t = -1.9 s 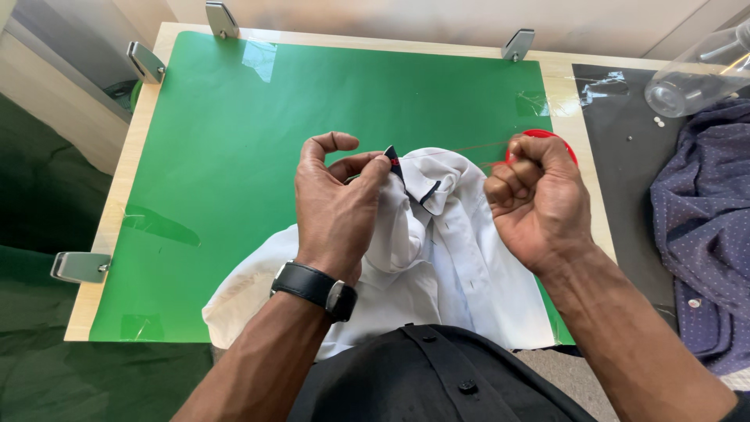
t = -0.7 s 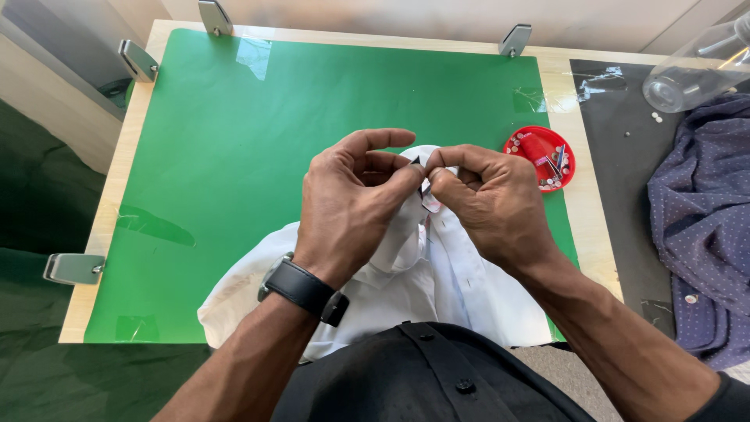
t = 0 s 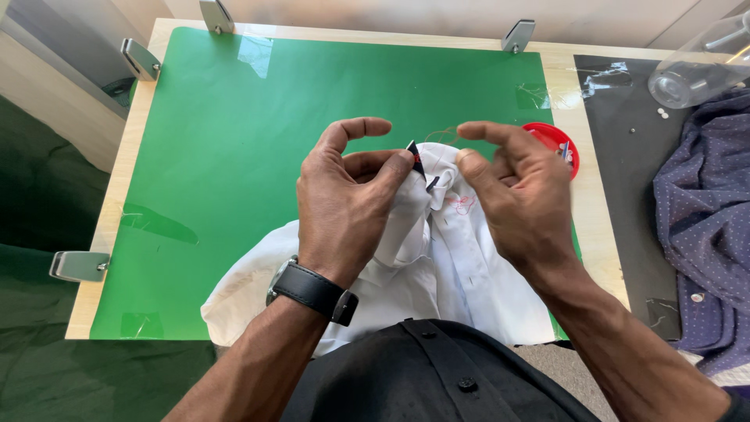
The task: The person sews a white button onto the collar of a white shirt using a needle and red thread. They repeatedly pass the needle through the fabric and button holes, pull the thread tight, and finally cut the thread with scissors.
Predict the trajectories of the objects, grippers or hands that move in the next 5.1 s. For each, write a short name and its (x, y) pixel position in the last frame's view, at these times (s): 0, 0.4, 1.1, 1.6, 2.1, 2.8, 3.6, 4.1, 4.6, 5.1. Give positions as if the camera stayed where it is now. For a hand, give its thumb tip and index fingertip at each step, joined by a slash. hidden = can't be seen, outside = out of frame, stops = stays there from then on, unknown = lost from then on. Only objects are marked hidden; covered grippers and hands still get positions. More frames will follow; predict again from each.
sewing needle with red thread: (427, 162) (427, 157) (480, 137) (420, 158) (445, 166) (475, 161) (480, 151) (503, 160) (522, 168) (396, 192)
left hand: (403, 157)/(384, 130) (419, 155)/(398, 120) (394, 151)/(354, 129) (408, 153)/(371, 124) (386, 153)/(352, 131) (400, 161)/(367, 137) (390, 154)/(391, 140) (400, 174)/(401, 148) (331, 157)/(328, 145) (383, 172)/(385, 156)
right hand: (465, 161)/(463, 143) (437, 160)/(437, 154) (494, 138)/(486, 143) (428, 163)/(427, 155) (451, 167)/(440, 182) (498, 156)/(472, 167) (498, 138)/(487, 158) (450, 170)/(440, 147) (525, 162)/(527, 165) (402, 199)/(396, 204)

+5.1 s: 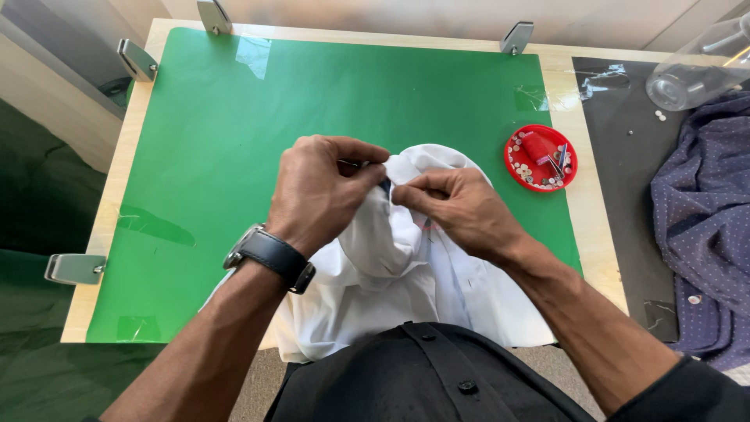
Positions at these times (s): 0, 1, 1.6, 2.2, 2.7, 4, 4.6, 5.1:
white shirt with navy collar lining: (396, 260) (377, 254) (391, 254) (395, 262) stops
sewing needle with red thread: (391, 190) (556, 203) (490, 189) (429, 166) (418, 159) (419, 154) stops
left hand: (378, 170)/(379, 154) (247, 136)/(245, 124) (347, 142)/(350, 124) (387, 161)/(384, 135) (393, 153)/(358, 122) (394, 150)/(351, 124) stops
right hand: (397, 197)/(392, 202) (557, 203)/(560, 214) (510, 174)/(485, 168) (440, 179)/(432, 167) (429, 172)/(425, 159) (438, 173)/(429, 159) (438, 170)/(431, 156) (436, 169)/(429, 153)

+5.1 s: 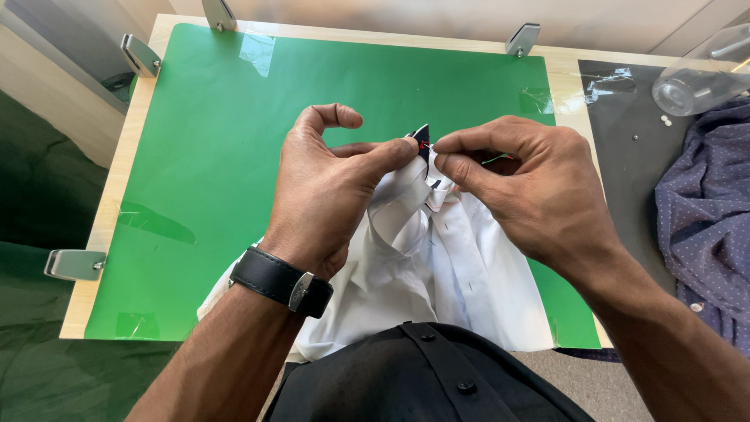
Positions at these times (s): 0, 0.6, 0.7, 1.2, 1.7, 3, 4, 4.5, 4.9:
sewing needle with red thread: (431, 148) (433, 150) (433, 150) (428, 143) (413, 146) (454, 111) (460, 120) (531, 115) (408, 132)
left hand: (405, 146)/(362, 116) (407, 146)/(365, 120) (408, 145)/(367, 120) (407, 144)/(373, 112) (415, 149)/(374, 113) (361, 127)/(325, 105) (369, 122)/(329, 107) (362, 124)/(324, 110) (384, 122)/(342, 102)
right hand: (447, 166)/(440, 150) (446, 164)/(439, 152) (445, 164)/(439, 152) (442, 156)/(444, 110) (421, 146)/(417, 144) (473, 114)/(451, 130) (467, 115)/(474, 144) (543, 112)/(530, 129) (416, 128)/(406, 124)

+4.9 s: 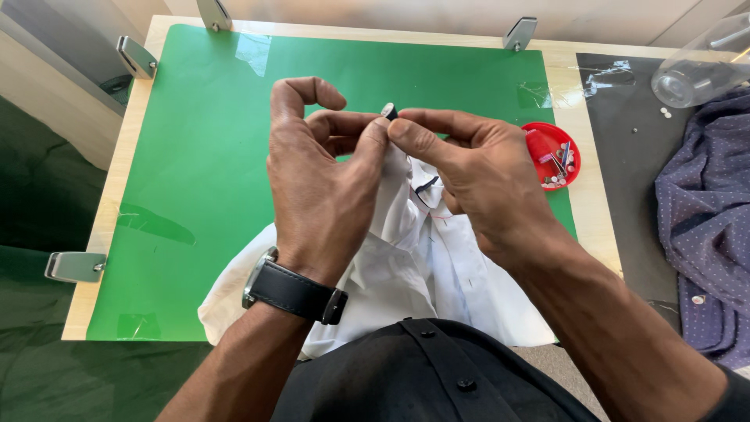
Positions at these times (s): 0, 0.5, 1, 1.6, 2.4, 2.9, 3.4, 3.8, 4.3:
sewing needle with red thread: (404, 131) (500, 104) (531, 117) (516, 134) (524, 172) (524, 163) (533, 142) (556, 143) (553, 156)
left hand: (380, 122)/(337, 102) (366, 123)/(328, 108) (353, 129)/(320, 115) (364, 134)/(330, 123) (340, 130)/(302, 123) (342, 141)/(302, 132) (353, 150)/(329, 134) (363, 166)/(364, 147) (421, 182)/(413, 184)
right hand: (412, 128)/(403, 124) (516, 78)/(517, 109) (555, 101)/(544, 132) (531, 115)/(517, 118) (527, 136)/(487, 140) (533, 133)/(522, 138) (540, 134)/(535, 120) (562, 107)/(547, 87) (554, 130)/(540, 120)

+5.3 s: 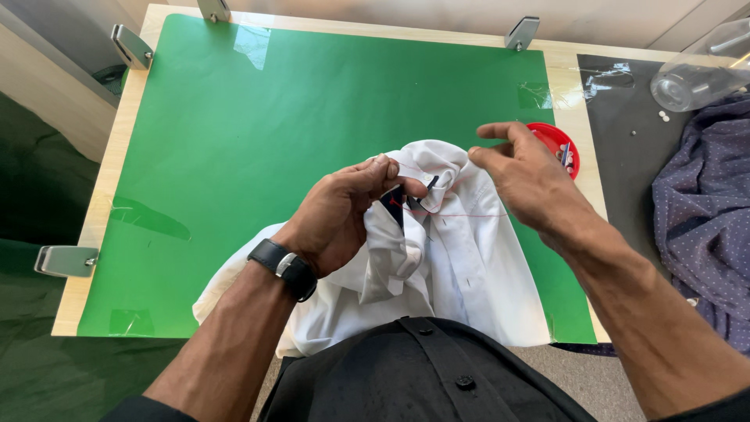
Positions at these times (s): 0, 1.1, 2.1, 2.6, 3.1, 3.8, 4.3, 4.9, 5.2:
sewing needle with red thread: (486, 188) (445, 184) (422, 174) (435, 166) (479, 132) (408, 183) (404, 178) (489, 117) (536, 102)
left hand: (381, 153)/(393, 181) (375, 144)/(386, 161) (423, 196)/(425, 213) (403, 173)/(423, 182) (383, 154)/(402, 176) (393, 150)/(407, 165) (403, 159)/(410, 167) (367, 142)/(377, 159) (354, 131)/(358, 149)
right hand: (476, 150)/(474, 139) (455, 177)/(433, 166) (422, 179)/(408, 149) (456, 156)/(438, 152) (506, 118)/(490, 123) (416, 191)/(406, 178) (421, 173)/(403, 167) (509, 108)/(494, 114) (551, 100)/(536, 108)

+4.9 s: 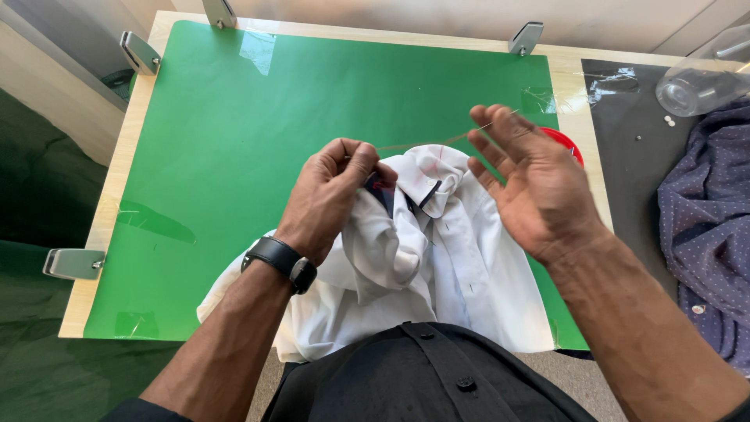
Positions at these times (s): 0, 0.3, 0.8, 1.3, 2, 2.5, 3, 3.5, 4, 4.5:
white shirt with navy collar lining: (393, 260) (393, 260) (393, 257) (393, 255) (408, 263) (413, 262) (409, 264) (408, 262) (420, 262) (418, 267)
sewing needle with red thread: (490, 124) (536, 110) (448, 218) (468, 215) (440, 189) (494, 172) (502, 155) (505, 188) (519, 182) (490, 199)
left hand: (369, 148)/(379, 164) (357, 138)/(360, 155) (348, 134)/(349, 140) (267, 104)/(347, 104) (319, 98)/(420, 95) (417, 159)/(403, 85) (414, 202)/(371, 80) (377, 167)/(355, 66) (403, 158)/(368, 44) (406, 163)/(404, 65)
right hand: (510, 116)/(494, 122) (551, 108)/(536, 116) (456, 222)/(452, 217) (471, 197)/(479, 176) (447, 202)/(446, 198) (511, 169)/(506, 175) (533, 155)/(515, 159) (542, 187)/(517, 187) (563, 178)/(542, 189) (538, 144)/(532, 161)

